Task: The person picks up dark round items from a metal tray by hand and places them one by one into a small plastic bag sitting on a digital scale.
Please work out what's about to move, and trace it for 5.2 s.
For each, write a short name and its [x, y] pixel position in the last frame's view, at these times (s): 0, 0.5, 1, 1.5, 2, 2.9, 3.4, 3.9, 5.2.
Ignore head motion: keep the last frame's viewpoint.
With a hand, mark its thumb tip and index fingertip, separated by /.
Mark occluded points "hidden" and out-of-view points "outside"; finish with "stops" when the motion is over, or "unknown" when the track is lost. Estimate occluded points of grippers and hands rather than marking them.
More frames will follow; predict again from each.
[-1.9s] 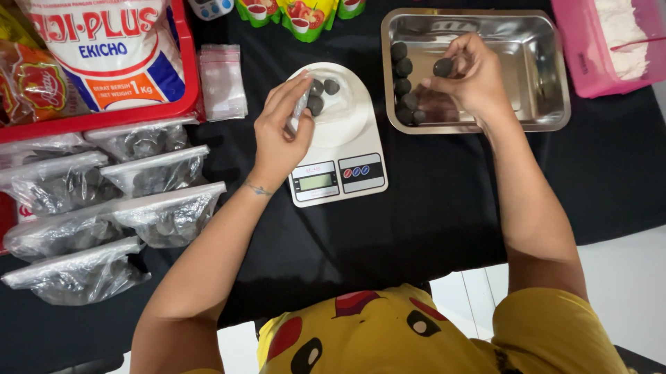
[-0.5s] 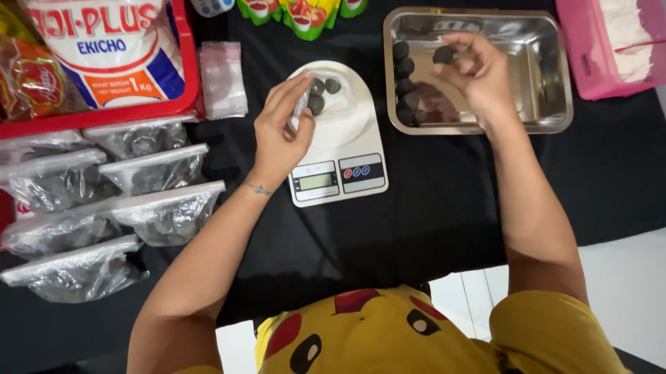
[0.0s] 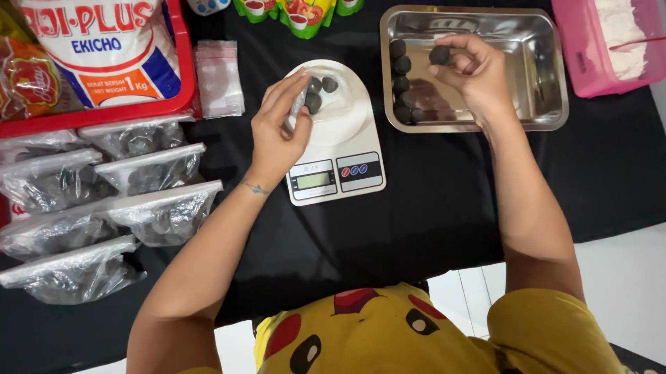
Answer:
right hand: [428, 69]/[436, 46] [433, 67]/[439, 41] [428, 71]/[439, 41] [427, 71]/[437, 41] [427, 71]/[436, 43] [431, 67]/[438, 42] [434, 64]/[440, 37] [430, 69]/[437, 43] [429, 69]/[450, 47]

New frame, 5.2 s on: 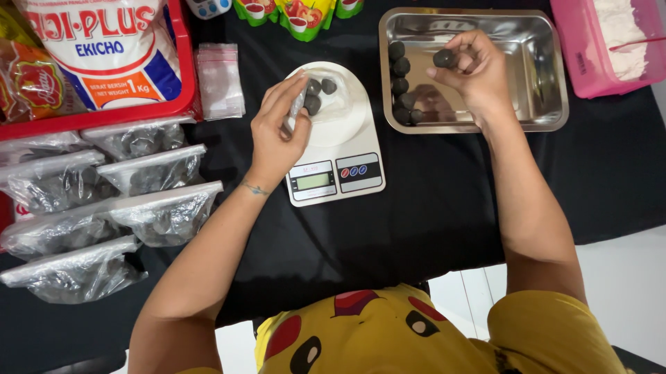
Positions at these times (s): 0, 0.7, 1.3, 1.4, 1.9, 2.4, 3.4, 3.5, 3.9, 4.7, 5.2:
dark round ball: [444, 59] [445, 59] [444, 60] [444, 61] [438, 62] [444, 47] [393, 62] [384, 76] [388, 89] [387, 73] [404, 50]
right hand: [428, 71]/[448, 49] [428, 73]/[448, 51] [426, 74]/[449, 51] [426, 74]/[449, 51] [427, 76]/[435, 51] [435, 60]/[451, 37] [385, 70]/[393, 50] [380, 84]/[384, 65] [384, 99]/[383, 80] [380, 81]/[383, 63] [392, 65]/[405, 38]

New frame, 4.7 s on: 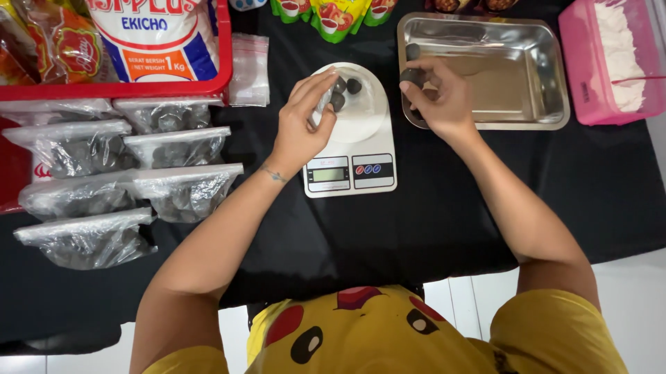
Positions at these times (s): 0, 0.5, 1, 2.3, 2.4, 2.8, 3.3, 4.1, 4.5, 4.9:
dark round ball: [411, 77] [428, 58] [428, 57] [428, 52] [428, 53] [429, 53] [431, 47] [426, 49] [408, 59] [374, 82]
right hand: [404, 84]/[408, 68] [415, 71]/[431, 47] [416, 68]/[427, 45] [419, 66]/[434, 42] [418, 68]/[433, 42] [418, 65]/[434, 43] [424, 57]/[436, 40] [419, 59]/[431, 33] [400, 72]/[412, 48] [372, 94]/[385, 73]

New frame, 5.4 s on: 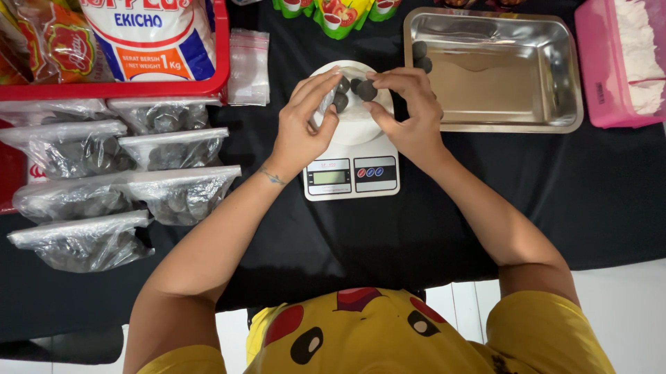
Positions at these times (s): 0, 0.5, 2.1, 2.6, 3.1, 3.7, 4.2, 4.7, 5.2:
dark round ball: [366, 90] [361, 95] [360, 106] [360, 106] [360, 106] [360, 106] [360, 106] [356, 96] [359, 90]
left hand: [330, 104]/[341, 75] [330, 105]/[341, 76] [330, 108]/[341, 80] [333, 107]/[345, 78] [334, 105]/[345, 75] [344, 105]/[344, 76] [333, 98]/[343, 67] stops

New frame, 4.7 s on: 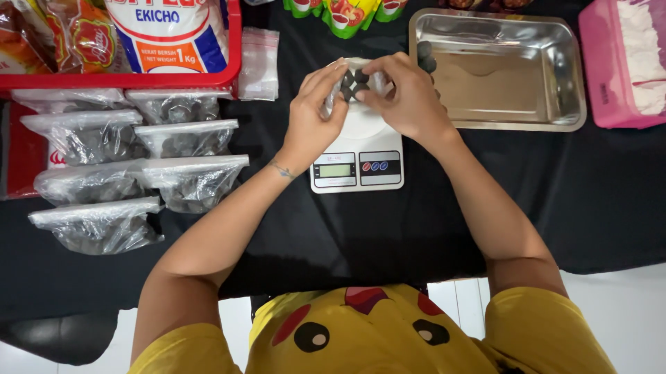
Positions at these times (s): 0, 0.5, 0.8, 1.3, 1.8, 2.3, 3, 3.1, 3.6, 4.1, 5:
dark round ball: [441, 111] [441, 111] [441, 111] [441, 111] [441, 111] [441, 111] [440, 111] [442, 107] [472, 62] [476, 55] [478, 62]
right hand: [361, 94]/[366, 74] [369, 94]/[371, 78] [373, 91]/[372, 77] [465, 53]/[466, 54] [448, 95]/[449, 95] [448, 101]/[443, 103] [439, 115]/[440, 109] [442, 111]/[443, 104] [460, 72]/[472, 54] [461, 65]/[486, 49] [449, 69]/[485, 46]

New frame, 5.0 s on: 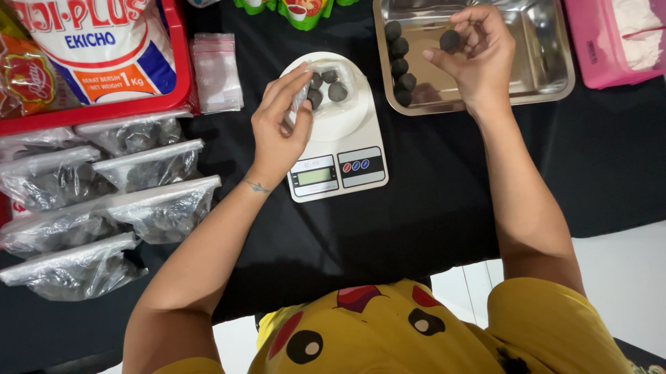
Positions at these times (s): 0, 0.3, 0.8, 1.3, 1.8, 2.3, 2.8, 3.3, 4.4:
dark round ball: [450, 41] [447, 41] [437, 37] [431, 37] [431, 46] [433, 50] [427, 45] [416, 45] [363, 63]
right hand: [421, 52]/[455, 23] [420, 53]/[452, 23] [420, 52]/[440, 27] [424, 48]/[443, 30] [416, 54]/[431, 35] [412, 57]/[438, 41] [413, 56]/[430, 36] [410, 59]/[423, 38] [359, 74]/[371, 50]

